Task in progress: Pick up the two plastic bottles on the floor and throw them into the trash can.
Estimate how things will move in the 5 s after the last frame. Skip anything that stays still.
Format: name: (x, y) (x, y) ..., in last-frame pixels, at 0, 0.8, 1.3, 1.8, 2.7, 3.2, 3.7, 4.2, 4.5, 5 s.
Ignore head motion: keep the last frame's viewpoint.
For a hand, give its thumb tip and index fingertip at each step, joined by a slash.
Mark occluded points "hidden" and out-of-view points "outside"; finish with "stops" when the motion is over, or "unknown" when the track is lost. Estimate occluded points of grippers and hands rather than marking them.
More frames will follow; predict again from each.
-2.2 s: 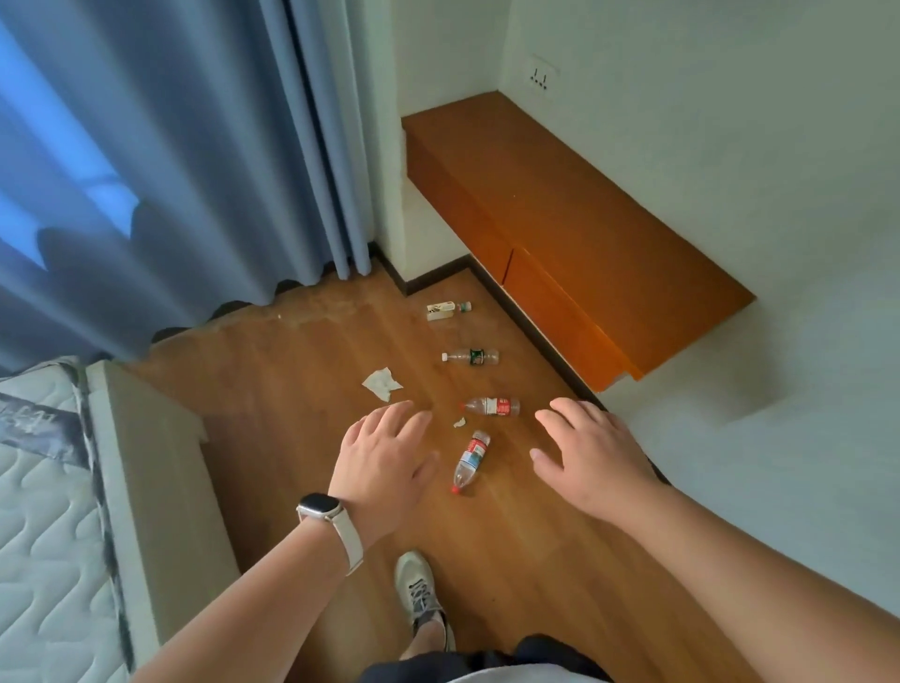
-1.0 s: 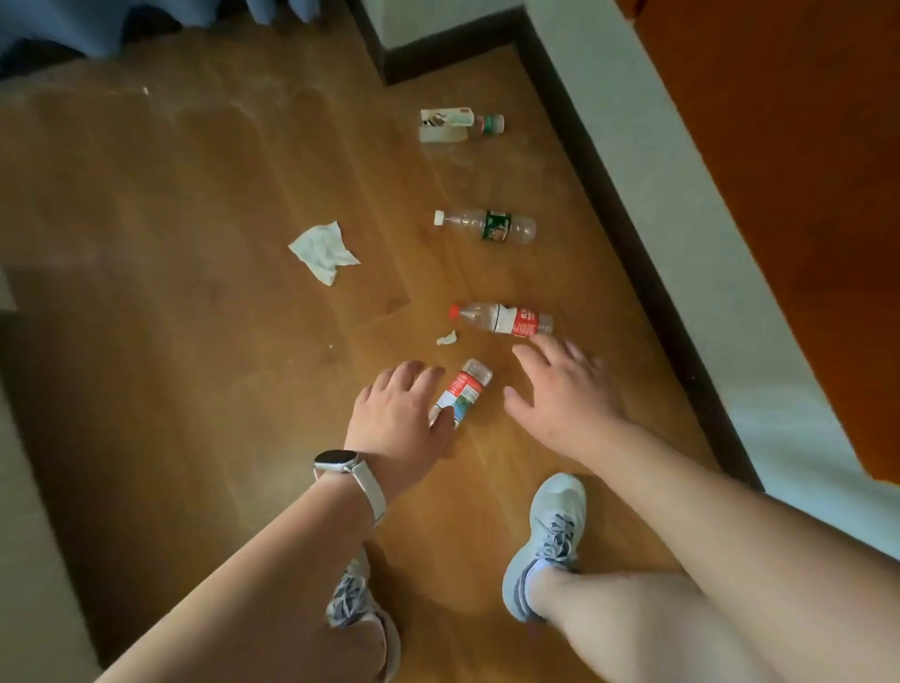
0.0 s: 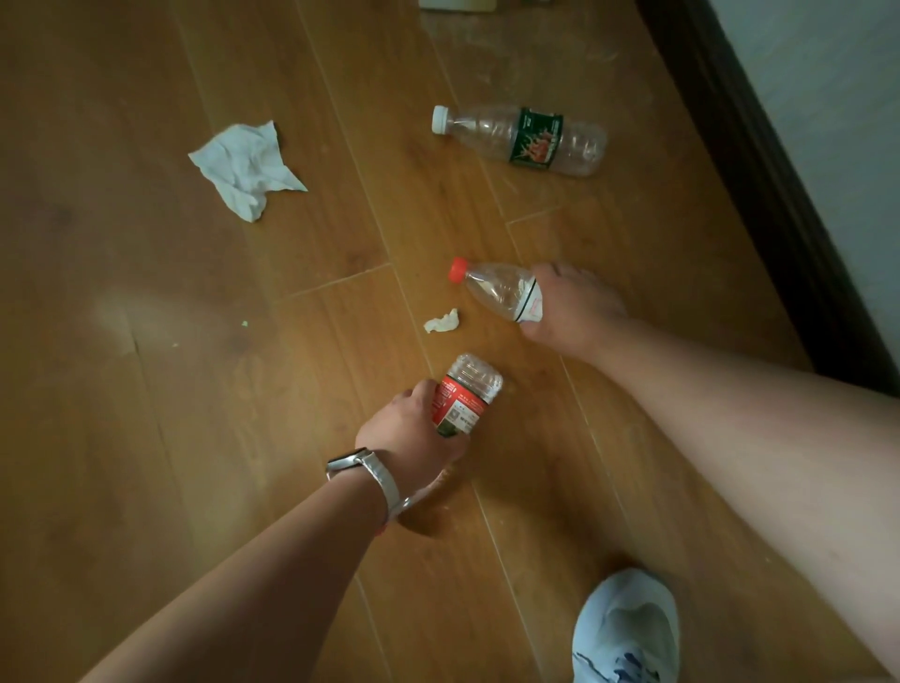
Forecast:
clear plastic bottle with red cap and red, blue and green label: (444, 423) (169, 418) hidden hidden hidden hidden hidden hidden hidden hidden
clear plastic bottle with red cap and red and white label: (523, 297) (456, 194) hidden hidden hidden hidden hidden hidden hidden hidden
left hand: (466, 429)/(442, 391) (41, 431)/outside unknown
right hand: (523, 327)/(534, 281) (409, 293)/(491, 137) unknown

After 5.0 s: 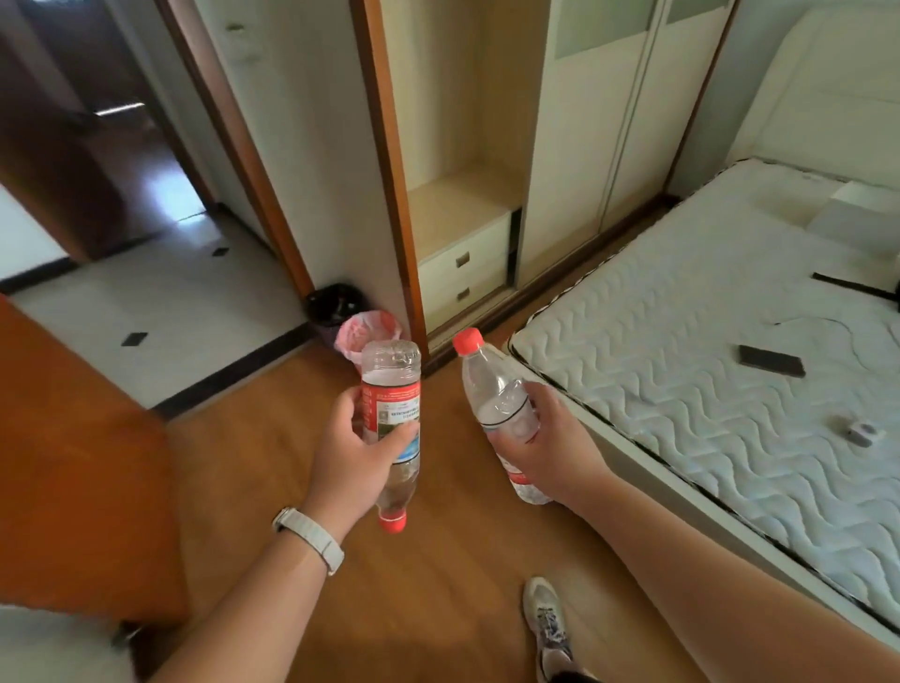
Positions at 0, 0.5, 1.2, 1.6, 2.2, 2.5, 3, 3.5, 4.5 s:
clear plastic bottle with red cap and red, blue and green label: (392, 430) (421, 312) (280, 285) (181, 258) (168, 222) (196, 191) (231, 159) (237, 162) (305, 269)
clear plastic bottle with red cap and red and white label: (505, 414) (504, 297) (365, 260) (269, 236) (246, 215) (264, 186) (291, 167) (296, 175) (332, 271)
left hand: (416, 425)/(385, 390) (438, 307)/(414, 288) (294, 276)/(271, 267) (192, 249)/(171, 240) (178, 211)/(162, 211) (206, 187)/(193, 180) (240, 159)/(232, 148) (245, 163)/(244, 155) (313, 268)/(313, 265)
right hand: (489, 428)/(514, 392) (492, 306)/(504, 281) (351, 267)/(369, 245) (255, 245)/(275, 222) (235, 217)/(252, 202) (255, 187)/(269, 180) (282, 169)/(298, 164) (284, 176)/(306, 174) (324, 271)/(341, 272)

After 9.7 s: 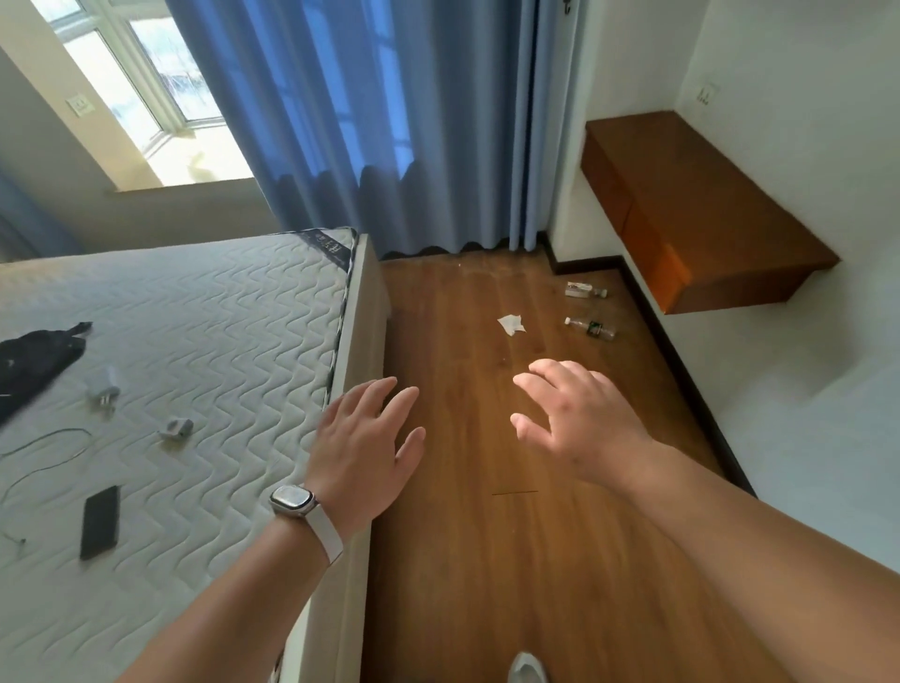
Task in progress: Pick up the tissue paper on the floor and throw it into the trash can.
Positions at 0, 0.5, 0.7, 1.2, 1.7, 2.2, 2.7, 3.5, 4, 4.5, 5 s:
large crumpled white tissue: (510, 324) (510, 324) (510, 324) (510, 324) (510, 324) (510, 324) (510, 324) (510, 324) (516, 326) (524, 316) (547, 244)
small white tissue scrap: (560, 368) (560, 368) (560, 368) (560, 368) (560, 368) (560, 368) (560, 368) (560, 368) (554, 370) (554, 346) (565, 262)
left hand: (415, 430)/(408, 394) (396, 313)/(398, 292) (376, 268)/(379, 252) (404, 219)/(409, 207) (470, 171)/(473, 162) (503, 160)/(512, 160) (510, 192)/(520, 190) (517, 314)/(524, 311) (512, 330)/(518, 326) (522, 313)/(524, 314) (544, 241)/(547, 241)
right hand: (516, 415)/(520, 380) (468, 313)/(482, 296) (439, 271)/(455, 258) (457, 231)/(473, 225) (515, 181)/(525, 180) (543, 175)/(554, 181) (537, 202)/(550, 207) (552, 349)/(561, 349) (553, 370)/(558, 370) (554, 344)/(554, 345) (566, 259)/(565, 262)

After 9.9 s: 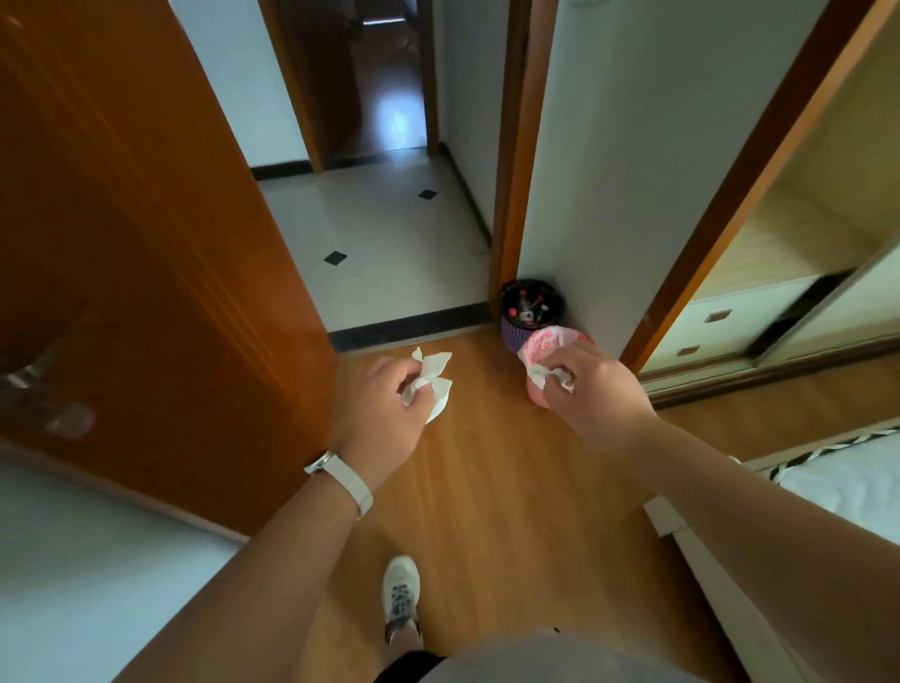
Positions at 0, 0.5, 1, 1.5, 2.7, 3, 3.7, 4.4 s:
large crumpled white tissue: (430, 380) (383, 261) (445, 228) (530, 180) (561, 289) (555, 335) hidden hidden
small white tissue scrap: (547, 375) (481, 285) (519, 254) (587, 213) (571, 307) (562, 354) hidden hidden
left hand: (432, 380)/(425, 367) (377, 258)/(379, 252) (441, 224)/(442, 219) (524, 176)/(527, 174) (561, 284)/(564, 288) (552, 331)/(550, 333) (555, 300)/(567, 303) (586, 197)/(610, 198)
right hand: (548, 375)/(544, 362) (480, 288)/(482, 282) (516, 256)/(519, 259) (586, 214)/(586, 215) (572, 307)/(573, 309) (565, 356)/(565, 357) (565, 324)/(575, 331) (589, 217)/(616, 228)

